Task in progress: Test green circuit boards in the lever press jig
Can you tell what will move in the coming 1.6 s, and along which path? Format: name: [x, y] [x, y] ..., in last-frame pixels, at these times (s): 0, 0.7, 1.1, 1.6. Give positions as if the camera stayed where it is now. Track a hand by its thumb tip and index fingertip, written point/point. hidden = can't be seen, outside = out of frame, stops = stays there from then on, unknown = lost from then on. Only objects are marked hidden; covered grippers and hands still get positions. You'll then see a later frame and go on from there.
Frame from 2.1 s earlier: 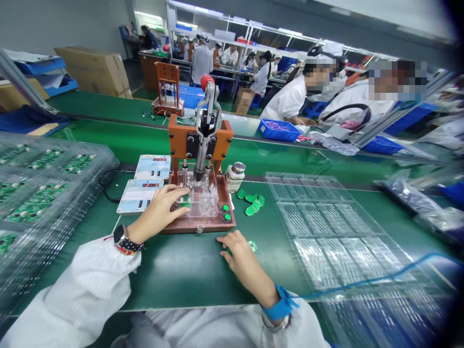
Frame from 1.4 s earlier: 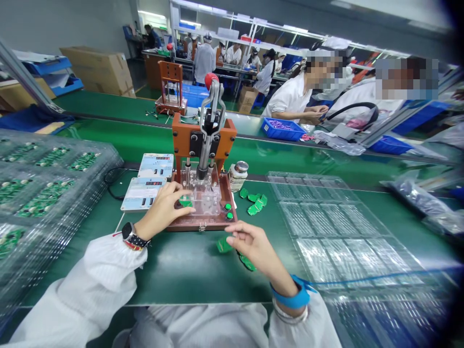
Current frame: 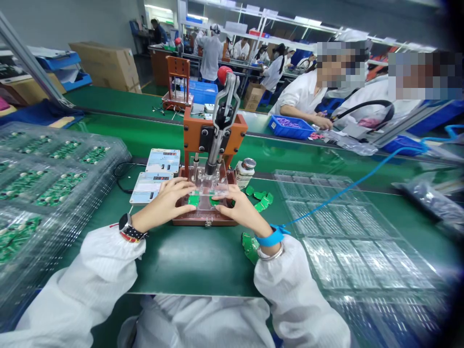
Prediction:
right hand: [216, 207]/[211, 201] [216, 206]/[212, 201] [249, 167]/[244, 162] [236, 36]/[218, 74]

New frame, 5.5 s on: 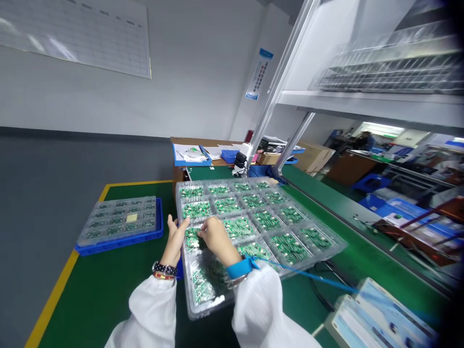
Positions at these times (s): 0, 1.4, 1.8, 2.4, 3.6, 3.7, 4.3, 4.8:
handful of green circuit boards: [196, 237] hidden outside outside hidden hidden hidden hidden

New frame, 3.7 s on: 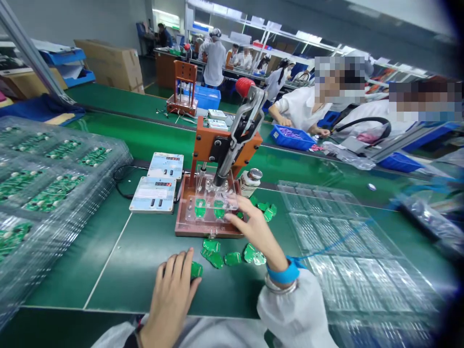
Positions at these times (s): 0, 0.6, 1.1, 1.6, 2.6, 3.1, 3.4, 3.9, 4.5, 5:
green circuit board: [200, 208] [200, 208] [200, 211] [200, 211] [263, 217] hidden hidden hidden hidden hidden
green circuit board: [196, 271] [190, 266] [191, 263] [192, 267] [188, 210] [200, 208] stops
green circuit board: hidden hidden hidden hidden hidden hidden [226, 258] [223, 246] [218, 247] [237, 216]
left hand: [195, 270]/[193, 250] [192, 274]/[188, 247] [187, 270]/[191, 248] [192, 269]/[195, 255] [193, 221]/[191, 202] [204, 218]/[206, 200] [204, 215]/[206, 199] [201, 213]/[207, 201] [199, 214]/[206, 200] [200, 215]/[205, 196]
right hand: [228, 213]/[226, 202] [214, 218]/[213, 208] [200, 220]/[195, 210] [196, 219]/[190, 206] [262, 217]/[264, 212] [214, 249]/[210, 245] [218, 255]/[212, 253] [233, 225]/[231, 225] [221, 252]/[213, 246] [232, 210]/[224, 205]

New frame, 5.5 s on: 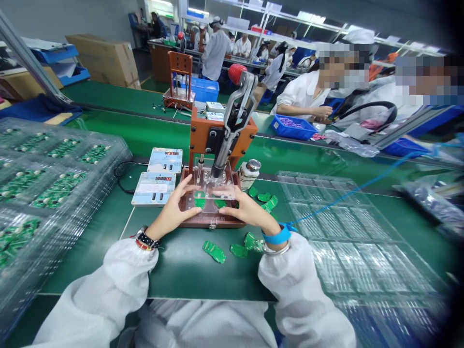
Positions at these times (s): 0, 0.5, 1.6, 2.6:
red-handled press lever: [237, 73] [237, 73] [255, 156] [218, 172]
left hand: [202, 208]/[192, 174] [201, 209]/[192, 176] [165, 197]/[171, 168] [159, 199]/[169, 169]
right hand: [219, 211]/[211, 195] [217, 208]/[214, 200] [241, 137]/[231, 107] [268, 206]/[270, 196]

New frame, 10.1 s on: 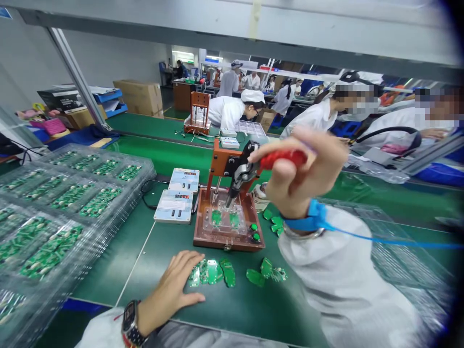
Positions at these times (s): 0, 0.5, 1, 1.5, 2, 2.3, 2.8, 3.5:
red-handled press lever: [279, 159] [251, 117] stops
green circuit board: [216, 217] [216, 217] [216, 217] [216, 217] [280, 228] [279, 226] hidden hidden
green circuit board: [195, 276] [201, 273] [203, 267] [213, 267] [205, 276] stops
left hand: [204, 292]/[206, 256] [202, 280]/[210, 257] [206, 277]/[208, 252] [212, 276]/[216, 254] [201, 281]/[209, 264] [196, 283]/[202, 267] stops
right hand: [268, 157]/[261, 134] [267, 177]/[266, 174] [231, 228]/[227, 214] [215, 225]/[209, 215] [278, 236]/[275, 219] [273, 227]/[276, 214] [263, 219]/[264, 213] [266, 220]/[267, 216]

